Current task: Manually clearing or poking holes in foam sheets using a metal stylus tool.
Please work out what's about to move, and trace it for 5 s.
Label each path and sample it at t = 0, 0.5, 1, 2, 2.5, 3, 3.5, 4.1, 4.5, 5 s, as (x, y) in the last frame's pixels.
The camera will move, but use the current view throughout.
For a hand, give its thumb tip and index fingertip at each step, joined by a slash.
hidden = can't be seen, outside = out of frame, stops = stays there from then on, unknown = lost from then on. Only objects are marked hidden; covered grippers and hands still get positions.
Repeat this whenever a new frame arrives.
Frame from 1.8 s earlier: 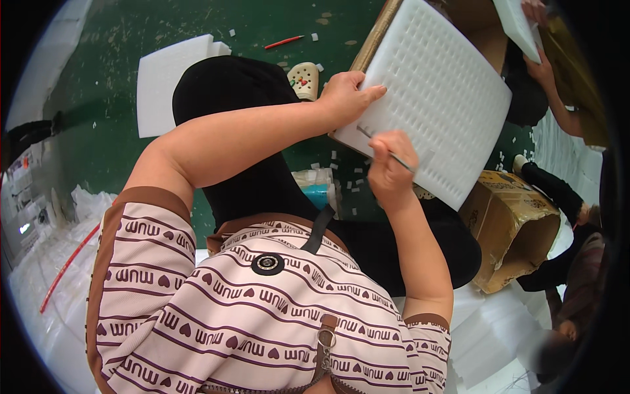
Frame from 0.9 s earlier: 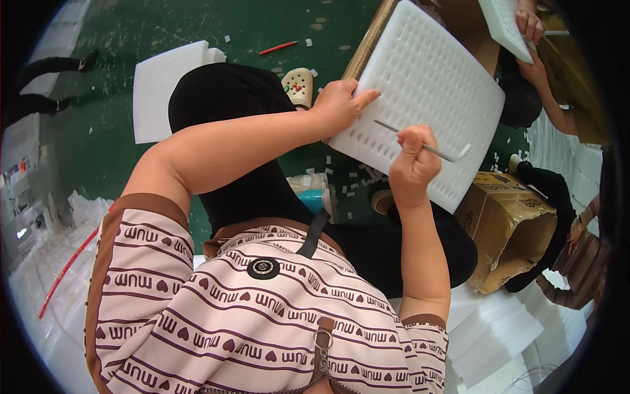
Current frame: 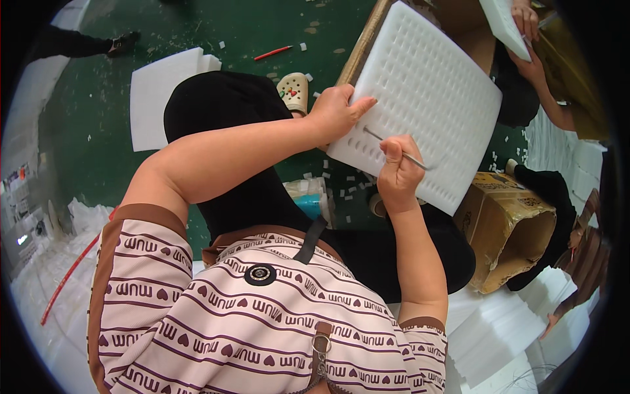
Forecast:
white perforated foam sheet: (422, 104) (422, 106) (422, 107) (425, 113) (425, 113) (424, 112) (425, 117) stops
bent metal stylus tool: (399, 150) (428, 153) (434, 159) (408, 155) (421, 160) (445, 176) (434, 169) (421, 162) (435, 175) (429, 170)
left hand: (370, 103)/(351, 113) (370, 106)/(350, 114) (369, 108)/(351, 114) (365, 107)/(352, 113) (362, 105)/(349, 110) (362, 105)/(349, 110) (362, 105)/(349, 109) (359, 166)/(380, 153) (363, 164)/(375, 157) (361, 166)/(375, 158)
right hand: (387, 141)/(383, 146) (405, 141)/(399, 146) (419, 145)/(411, 151) (411, 154)/(406, 158) (408, 152)/(402, 156) (430, 162)/(419, 167) unknown

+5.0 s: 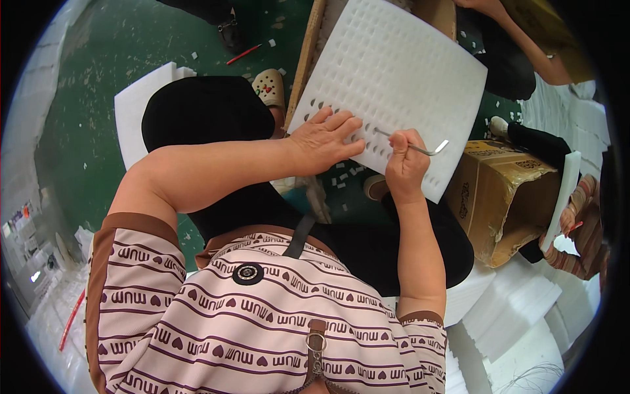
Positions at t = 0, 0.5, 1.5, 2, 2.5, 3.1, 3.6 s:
white perforated foam sheet: (396, 94) (394, 88) (418, 89) (403, 99) (402, 117) (395, 116) (396, 116)
bent metal stylus tool: (411, 145) (438, 137) (439, 166) (401, 213) (426, 129) (413, 122) (409, 136)
left hand: (342, 152)/(354, 141) (344, 146)/(356, 139) (332, 92)/(333, 69) (356, 75)/(356, 72) (355, 99)/(361, 94) stops
right hand: (395, 136)/(391, 141) (434, 129)/(421, 135) (458, 168)/(450, 152) (425, 207)/(405, 197) (421, 119)/(408, 117) (398, 110)/(388, 114) (397, 122)/(387, 124)

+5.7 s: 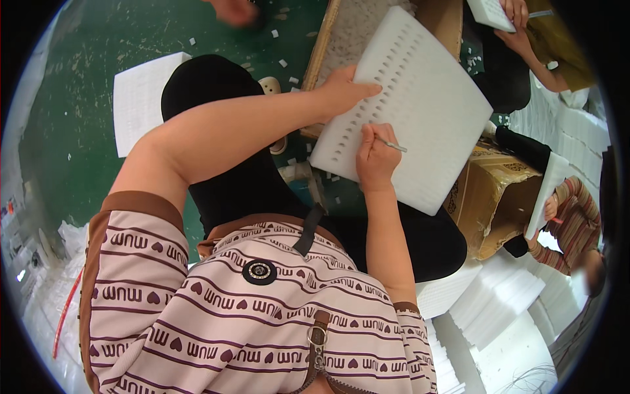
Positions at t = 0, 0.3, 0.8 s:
bent metal stylus tool: (386, 142) (410, 157) (409, 137)
right hand: (388, 134)/(377, 141) (403, 143)/(391, 150) (396, 124)/(385, 130)

